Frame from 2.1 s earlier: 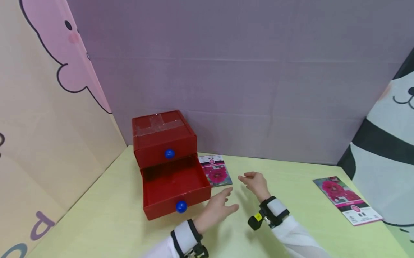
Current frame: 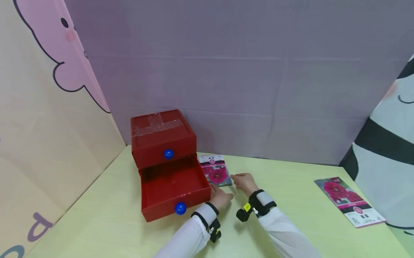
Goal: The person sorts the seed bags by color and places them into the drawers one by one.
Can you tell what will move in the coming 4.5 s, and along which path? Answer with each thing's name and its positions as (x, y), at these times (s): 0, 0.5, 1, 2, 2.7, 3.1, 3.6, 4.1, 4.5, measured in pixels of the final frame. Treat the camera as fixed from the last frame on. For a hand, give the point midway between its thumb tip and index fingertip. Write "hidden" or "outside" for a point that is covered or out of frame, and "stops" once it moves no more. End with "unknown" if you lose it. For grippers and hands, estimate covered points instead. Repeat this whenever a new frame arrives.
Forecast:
pink flower seed packet: (215, 171) (216, 170) (221, 172) (232, 169) (243, 165) (248, 156) (246, 149) (235, 152) (225, 158)
left hand: (223, 189) (223, 191) (226, 194) (227, 181) (236, 179) (239, 172) (239, 164) (231, 166) (227, 175)
right hand: (235, 176) (232, 177) (234, 181) (247, 180) (259, 176) (268, 170) (271, 160) (266, 160) (257, 163)

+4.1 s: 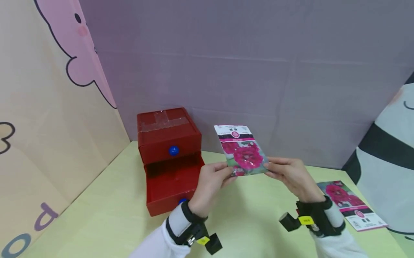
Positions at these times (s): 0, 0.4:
pink flower seed packet: (241, 150) (231, 156)
left hand: (236, 164) (232, 172)
right hand: (269, 160) (261, 162)

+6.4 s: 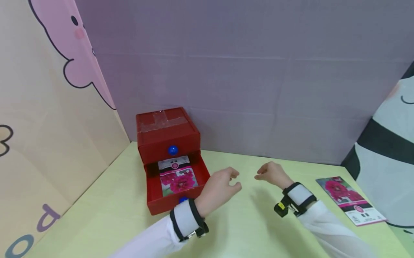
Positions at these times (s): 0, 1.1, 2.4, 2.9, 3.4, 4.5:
left hand: (242, 180) (261, 187) (289, 184) (303, 192) (299, 192) (292, 189)
right hand: (258, 176) (295, 183) (342, 182) (360, 193) unknown

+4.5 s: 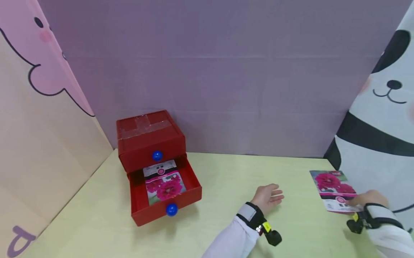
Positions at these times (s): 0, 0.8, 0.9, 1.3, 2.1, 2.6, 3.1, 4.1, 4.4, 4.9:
pink flower seed packet: (334, 191) (324, 174) (320, 173) (303, 166) (284, 163) (283, 155) (278, 148) (246, 146) (232, 152) (213, 162)
left hand: (280, 186) (280, 185) (279, 184) (279, 182) (276, 179) (273, 173) (272, 169) (257, 168) (247, 173) (231, 178)
right hand: (358, 203) (344, 180) (341, 178) (322, 172) (303, 170) (301, 162) (297, 152) (267, 142) (250, 145) (233, 154)

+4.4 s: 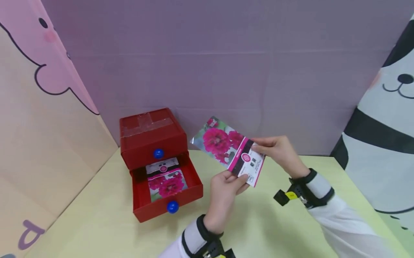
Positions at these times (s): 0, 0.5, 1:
pink flower seed packet: (230, 150) (211, 160) hidden
left hand: (247, 172) (231, 177) unknown
right hand: (252, 143) (234, 152) unknown

